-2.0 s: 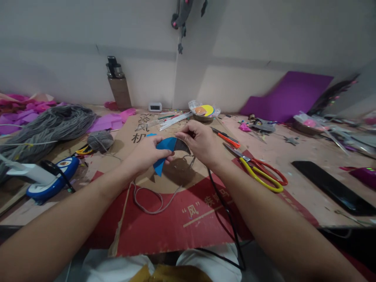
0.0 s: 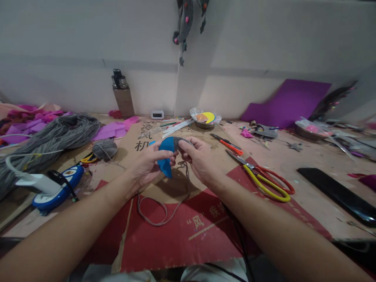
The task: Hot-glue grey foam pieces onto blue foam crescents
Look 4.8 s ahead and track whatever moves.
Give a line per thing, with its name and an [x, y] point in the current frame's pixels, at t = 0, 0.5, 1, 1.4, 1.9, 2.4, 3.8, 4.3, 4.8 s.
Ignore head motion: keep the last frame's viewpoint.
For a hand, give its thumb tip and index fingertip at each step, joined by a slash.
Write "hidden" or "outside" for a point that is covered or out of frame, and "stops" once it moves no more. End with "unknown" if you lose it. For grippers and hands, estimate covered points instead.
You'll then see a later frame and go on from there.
blue foam crescent partly wrapped in grey yarn: [172, 145] [177, 143] [167, 157] [166, 157] [174, 149] [172, 146] [172, 144] [170, 146] [144, 144]
strand of grey yarn: [179, 203] [179, 203] [179, 203] [179, 203] [179, 203] [179, 203] [179, 203] [179, 203] [185, 188]
left hand: [176, 154]/[176, 146] [176, 147]/[171, 140] [174, 144]/[166, 143] [174, 144]/[165, 146] [150, 123]/[160, 140] [170, 147]/[169, 152] [178, 152]/[176, 148] [177, 159]/[174, 152] [146, 158]/[145, 144]
right hand: [179, 142]/[181, 148] [185, 136]/[189, 143] [171, 148]/[176, 155] [169, 156]/[174, 156] [177, 148]/[180, 149] [181, 155]/[173, 157] [180, 146]/[182, 147] [177, 151]/[180, 152] [183, 153]/[181, 154]

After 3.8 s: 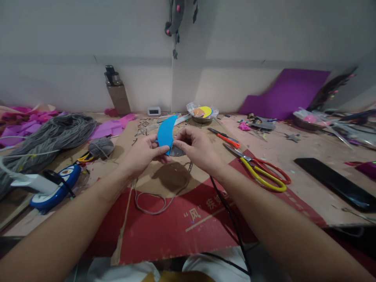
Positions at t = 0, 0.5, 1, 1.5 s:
blue foam crescent partly wrapped in grey yarn: [167, 139] [165, 142] [137, 140] outside
strand of grey yarn: [175, 196] [175, 196] [180, 182] [172, 161]
left hand: [172, 147]/[171, 143] [172, 155]/[169, 148] [139, 154]/[138, 141] [24, 82]/[38, 77]
right hand: [174, 142]/[177, 143] [171, 147]/[175, 148] [178, 148]/[176, 150] [176, 164]/[173, 168]

